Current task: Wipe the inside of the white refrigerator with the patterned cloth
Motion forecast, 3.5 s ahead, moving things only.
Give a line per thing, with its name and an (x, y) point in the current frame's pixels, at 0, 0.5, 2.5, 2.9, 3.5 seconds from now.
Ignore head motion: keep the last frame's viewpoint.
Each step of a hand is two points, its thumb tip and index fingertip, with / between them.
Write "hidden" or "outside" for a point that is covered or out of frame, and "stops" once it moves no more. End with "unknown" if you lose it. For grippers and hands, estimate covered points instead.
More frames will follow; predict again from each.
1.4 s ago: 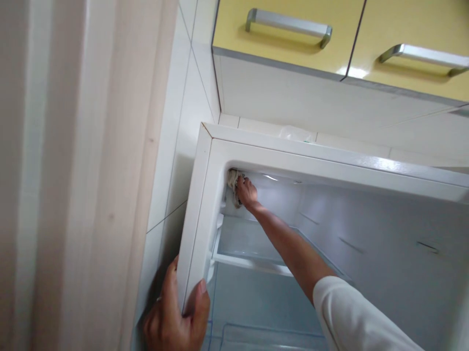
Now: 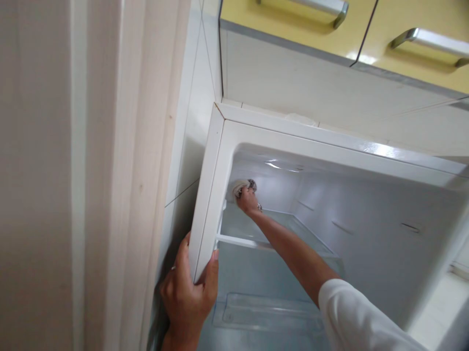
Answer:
patterned cloth: (245, 191) (233, 205) (296, 215) (300, 253) outside
left hand: (213, 250)/(190, 237) (214, 252)/(190, 236) (214, 250)/(189, 233) (215, 254)/(192, 231) outside
right hand: (240, 196)/(244, 190) (236, 215)/(230, 209) (290, 220)/(295, 215) unknown

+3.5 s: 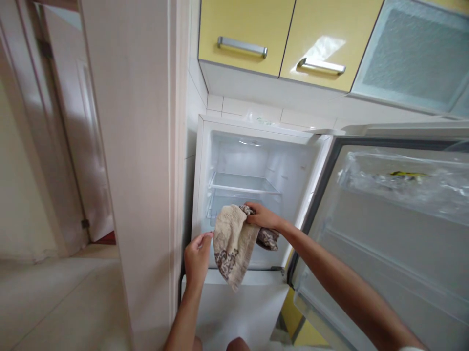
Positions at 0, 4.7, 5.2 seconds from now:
patterned cloth: (238, 240) hidden outside
white upper refrigerator door: (388, 234) (258, 205) (267, 208)
right hand: (248, 219)/(243, 214) (246, 293)/(229, 280) (230, 267)/(220, 248)

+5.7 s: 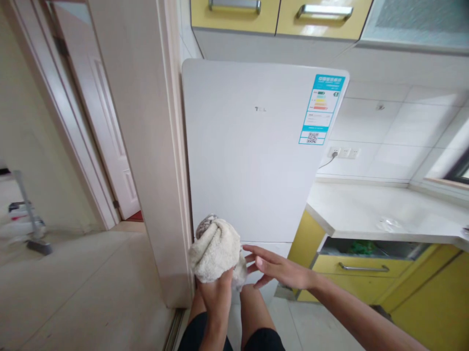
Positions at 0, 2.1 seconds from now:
patterned cloth: (217, 250) (336, 214)
left hand: (231, 258)/(219, 244) (209, 324)/(203, 310)
right hand: (256, 261)/(238, 249) (319, 220)/(329, 206)

